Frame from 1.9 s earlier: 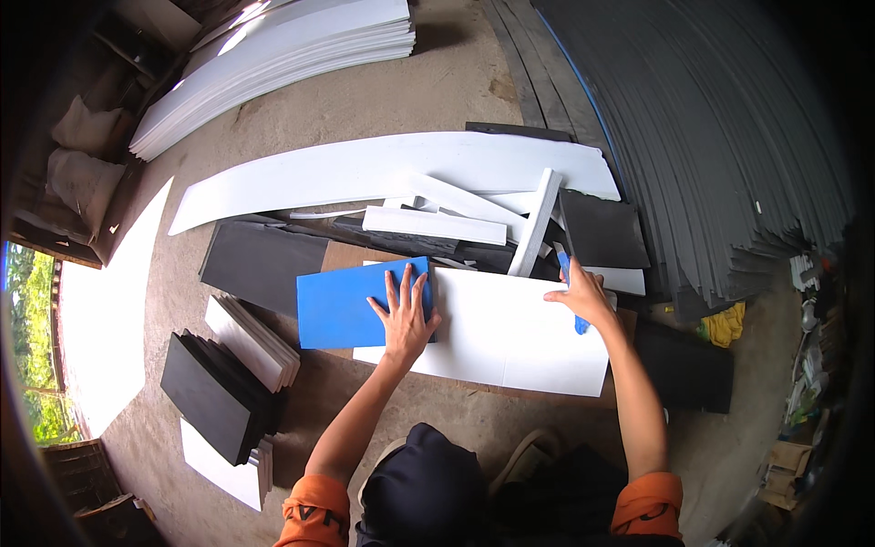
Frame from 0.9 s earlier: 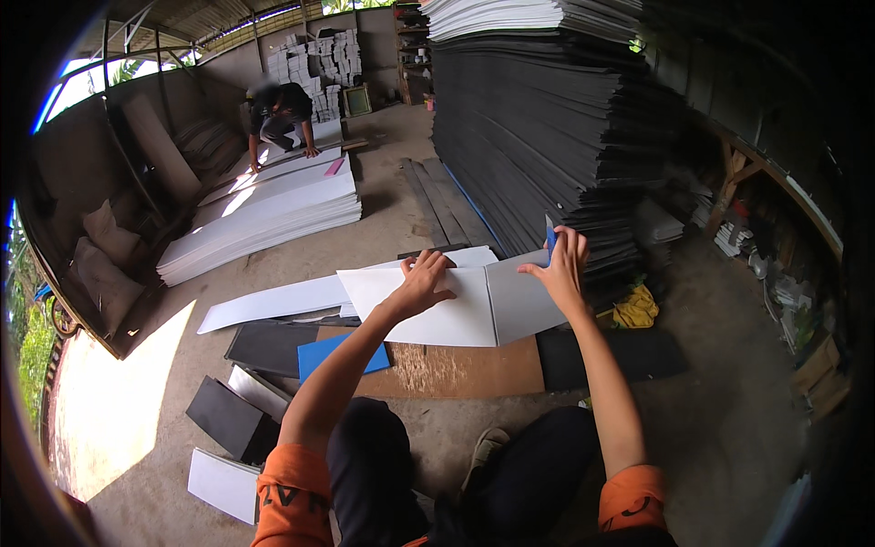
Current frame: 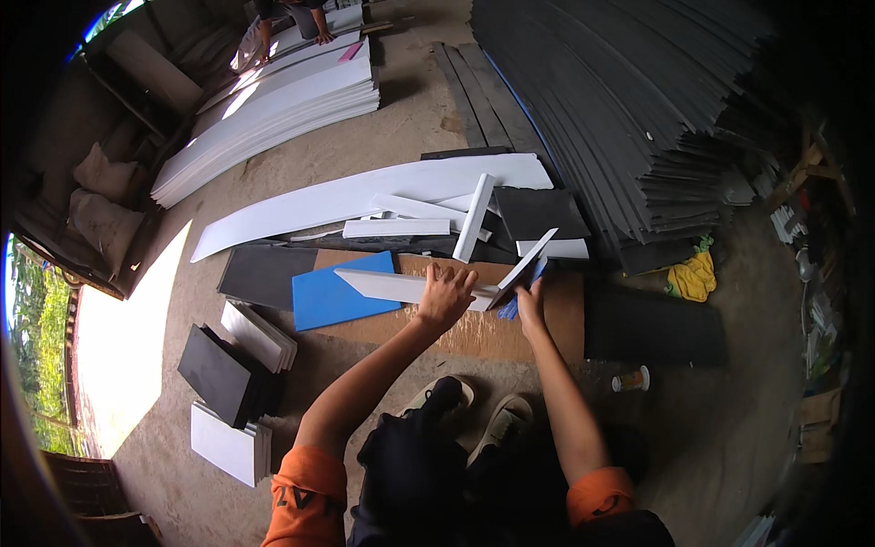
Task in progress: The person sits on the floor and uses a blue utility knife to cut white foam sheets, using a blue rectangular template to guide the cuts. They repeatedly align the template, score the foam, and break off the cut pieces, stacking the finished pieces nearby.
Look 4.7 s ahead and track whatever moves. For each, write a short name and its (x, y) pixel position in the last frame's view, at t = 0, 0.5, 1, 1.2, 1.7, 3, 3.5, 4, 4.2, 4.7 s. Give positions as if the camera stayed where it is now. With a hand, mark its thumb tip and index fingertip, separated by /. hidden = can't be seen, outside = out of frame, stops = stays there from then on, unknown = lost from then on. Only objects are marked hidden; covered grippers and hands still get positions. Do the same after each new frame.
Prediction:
blue utility knife: (528, 284) (538, 291) (507, 285) (514, 299) (503, 278) (490, 285) (482, 277) (485, 284) (480, 289) (504, 313)
white foam sheet: (414, 290) (436, 326) (401, 287) (392, 291) (387, 294) (387, 276) (385, 281) (383, 272) (380, 260) (387, 228)
left hand: (469, 298)/(470, 278) (499, 297)/(505, 282) (459, 273)/(461, 257) (458, 275)/(460, 258) (461, 272)/(462, 258) (470, 274)/(464, 260) (469, 275)/(465, 258) (468, 278)/(461, 266) (470, 281)/(464, 270) (483, 268)/(478, 257)
right hand: (515, 283)/(532, 269) (527, 289)/(537, 275) (497, 285)/(503, 267) (517, 287)/(514, 280) (501, 292)/(508, 290) (488, 295)/(499, 303) (480, 282)/(490, 284) (479, 292)/(489, 292) (480, 297)/(486, 298) (502, 317)/(508, 318)

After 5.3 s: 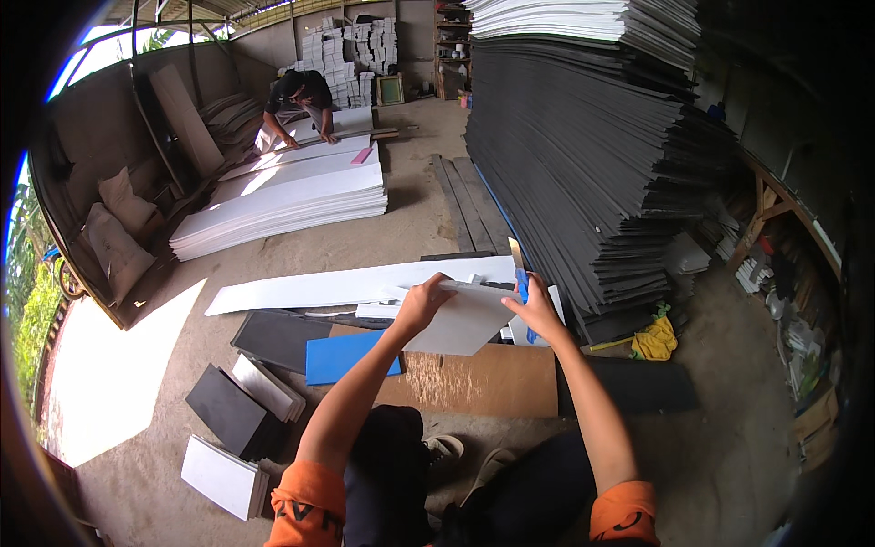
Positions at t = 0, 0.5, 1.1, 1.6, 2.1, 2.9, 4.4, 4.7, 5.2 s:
blue rectangular template: (342, 358) (342, 358) (344, 370) (298, 291) (393, 372) stops
blue utility knife: (522, 284) (524, 285) (475, 351) (449, 359) (493, 366) stops
white foam sheet: (461, 315) (453, 343) (370, 330) (364, 316) (364, 316) (364, 316) (367, 320) (369, 321) (372, 325)
left hand: (454, 294)/(447, 282) (421, 285)/(412, 270) (320, 372)/(302, 372) (261, 293)/(258, 302) (340, 363)/(340, 374) (342, 386)/(340, 377) stops
right hand: (504, 301)/(519, 287) (510, 294)/(518, 283) (466, 350)/(476, 346) (445, 360)/(451, 357) (499, 383)/(506, 369) (443, 377)/(447, 356) (449, 376)/(451, 368) stops

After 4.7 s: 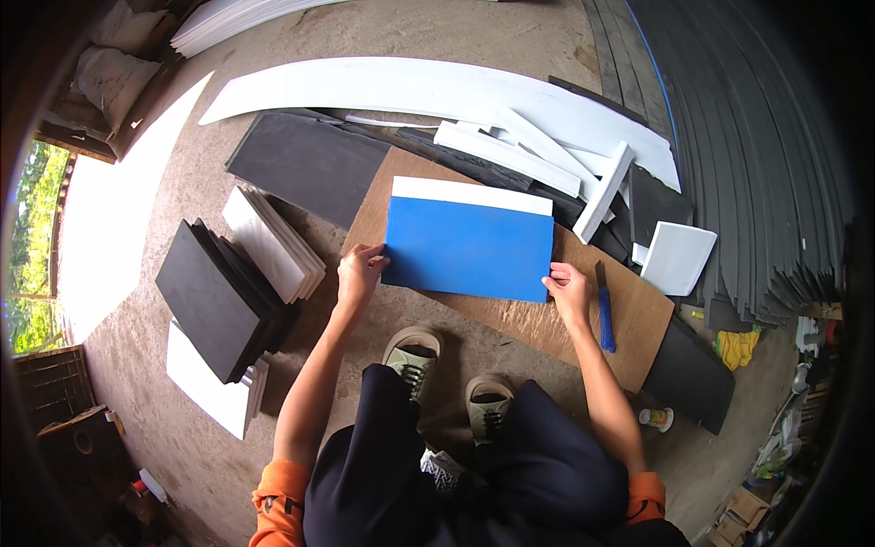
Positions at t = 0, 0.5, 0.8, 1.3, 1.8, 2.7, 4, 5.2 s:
blue rectangular template: (468, 249) (467, 248) (466, 249) (475, 248) (543, 131) (435, 242) (416, 250) (415, 251)
blue utility knife: (604, 310) (604, 310) (604, 310) (604, 310) (603, 299) (599, 281) (505, 237) (476, 273)
white foam sheet: (473, 194) (473, 195) (470, 197) (475, 194) (774, 105) (523, 275) (457, 234) (457, 234)
left hand: (385, 261)/(382, 244) (385, 261)/(382, 245) (390, 261)/(382, 246) (396, 265)/(382, 242) (382, 151)/(336, 60) (409, 241)/(404, 240) (425, 262)/(393, 216) (441, 280)/(420, 204)
right hand: (545, 279)/(552, 266) (543, 279)/(550, 268) (542, 276)/(550, 263) (545, 277)/(556, 258) (597, 270)/(600, 238) (590, 293)/(601, 286) (502, 239)/(503, 247) (472, 274)/(481, 282)

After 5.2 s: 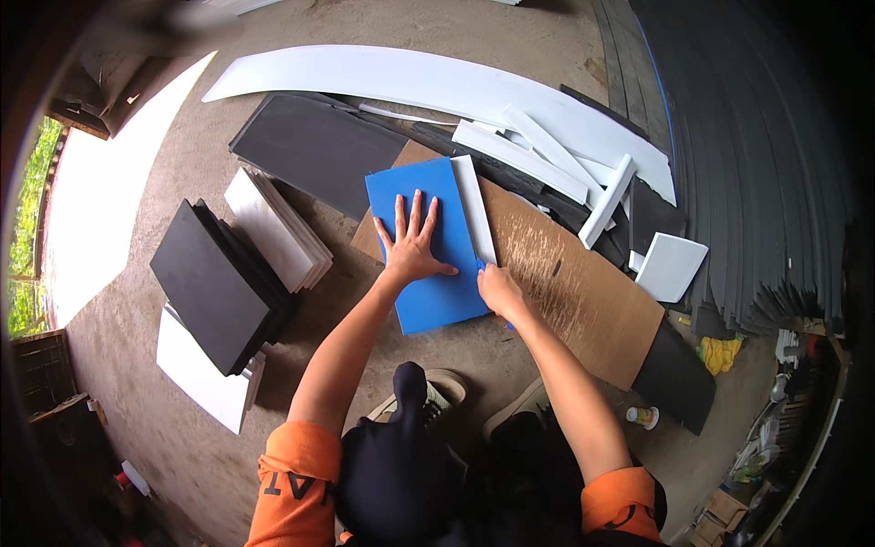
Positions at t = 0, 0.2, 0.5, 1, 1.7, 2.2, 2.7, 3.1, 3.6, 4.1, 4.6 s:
blue rectangular template: (427, 246) (427, 246) (427, 245) (422, 244) (428, 246) (422, 245) (426, 246) (426, 244) (426, 244) (422, 226) (430, 306)
blue utility knife: (484, 271) (491, 316) (489, 327) (508, 288) (468, 189) (479, 275) (484, 325) (490, 332) (504, 250) (530, 241) (658, 292)
white foam sheet: (473, 213) (473, 213) (473, 213) (473, 213) (473, 213) (473, 213) (473, 213) (473, 213) (477, 214) (482, 209) (653, 290)
right hand: (480, 272)/(487, 280) (487, 321)/(497, 323) (487, 338)/(498, 335) (506, 295)/(515, 296) (461, 178)/(465, 186) (478, 279)/(485, 284) (483, 335)/(493, 330) (492, 340)/(502, 335) (487, 256)/(501, 252) (509, 237)/(528, 233) (638, 273)/(655, 275)

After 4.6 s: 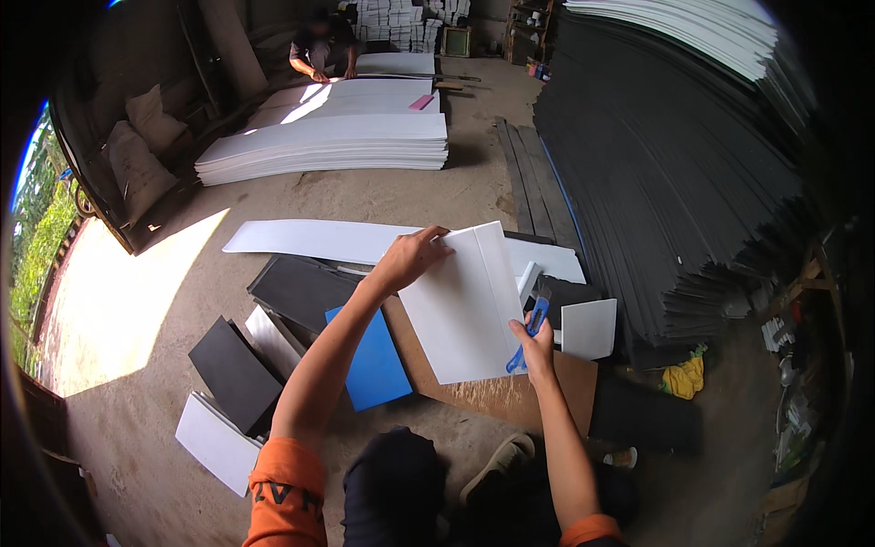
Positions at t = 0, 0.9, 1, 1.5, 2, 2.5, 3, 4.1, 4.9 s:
blue utility knife: (530, 330) (551, 361) (539, 360) (528, 353) (528, 347) (527, 351) (532, 385) (523, 385) (512, 389)
white foam sheet: (462, 304) (485, 366) (483, 367) (478, 367) (479, 363) (482, 373) (484, 369) (481, 361) (480, 354)
left hand: (447, 256)/(441, 232) (490, 313)/(488, 301) (489, 313)/(487, 304) (489, 320)/(492, 302) (482, 329)/(487, 316) (490, 335)/(491, 320) (486, 336)/(494, 318) (506, 335)/(501, 328) (507, 336)/(500, 329)
right hand: (511, 323)/(527, 321) (525, 357)/(534, 348) (516, 357)/(525, 346) (509, 345)/(510, 357) (510, 342)/(511, 357) (506, 347)/(515, 346) (504, 348)/(510, 352) (505, 352)/(507, 360) (489, 361)/(495, 362)

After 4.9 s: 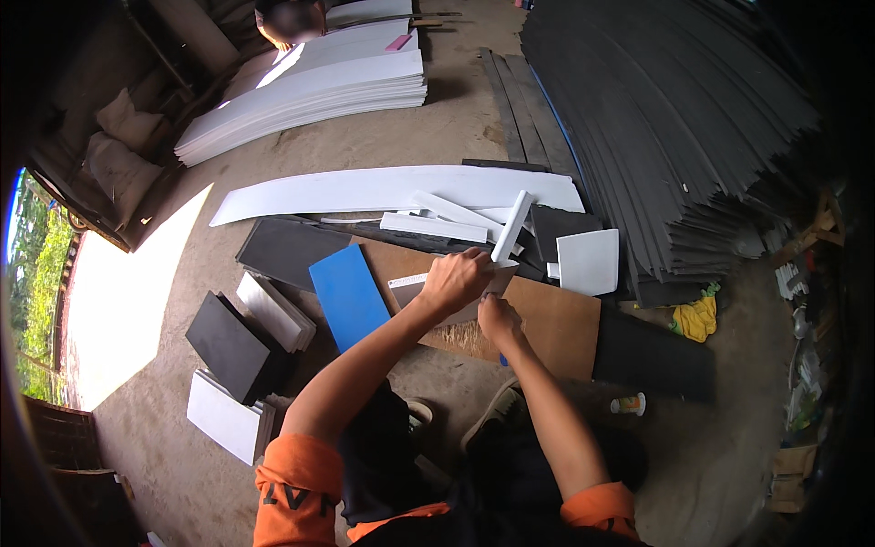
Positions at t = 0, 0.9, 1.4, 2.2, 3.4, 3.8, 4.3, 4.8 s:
blue utility knife: (498, 335) (479, 324) (495, 351) (507, 348) (507, 348) (507, 348) hidden hidden
white foam sheet: (444, 301) (440, 281) (433, 293) (467, 275) (437, 245) (387, 188) (165, 352) (213, 426)
narrow white foam strip: hidden hidden hidden (496, 187) (571, 212) (543, 208) stops
left hand: (492, 276)/(485, 268) (492, 281)/(487, 262) (487, 266)/(481, 258) (417, 193)/(409, 188) (356, 203)/(355, 199) (356, 213)/(339, 209) (198, 405)/(190, 394) (242, 456)/(238, 451)
right hand: (481, 303)/(488, 303) (474, 331)/(482, 328) (494, 355)/(502, 360) (590, 250)/(583, 240) (597, 233)/(573, 236) (460, 198)/(446, 211) (220, 354)/(218, 333) (262, 416)/(250, 396)

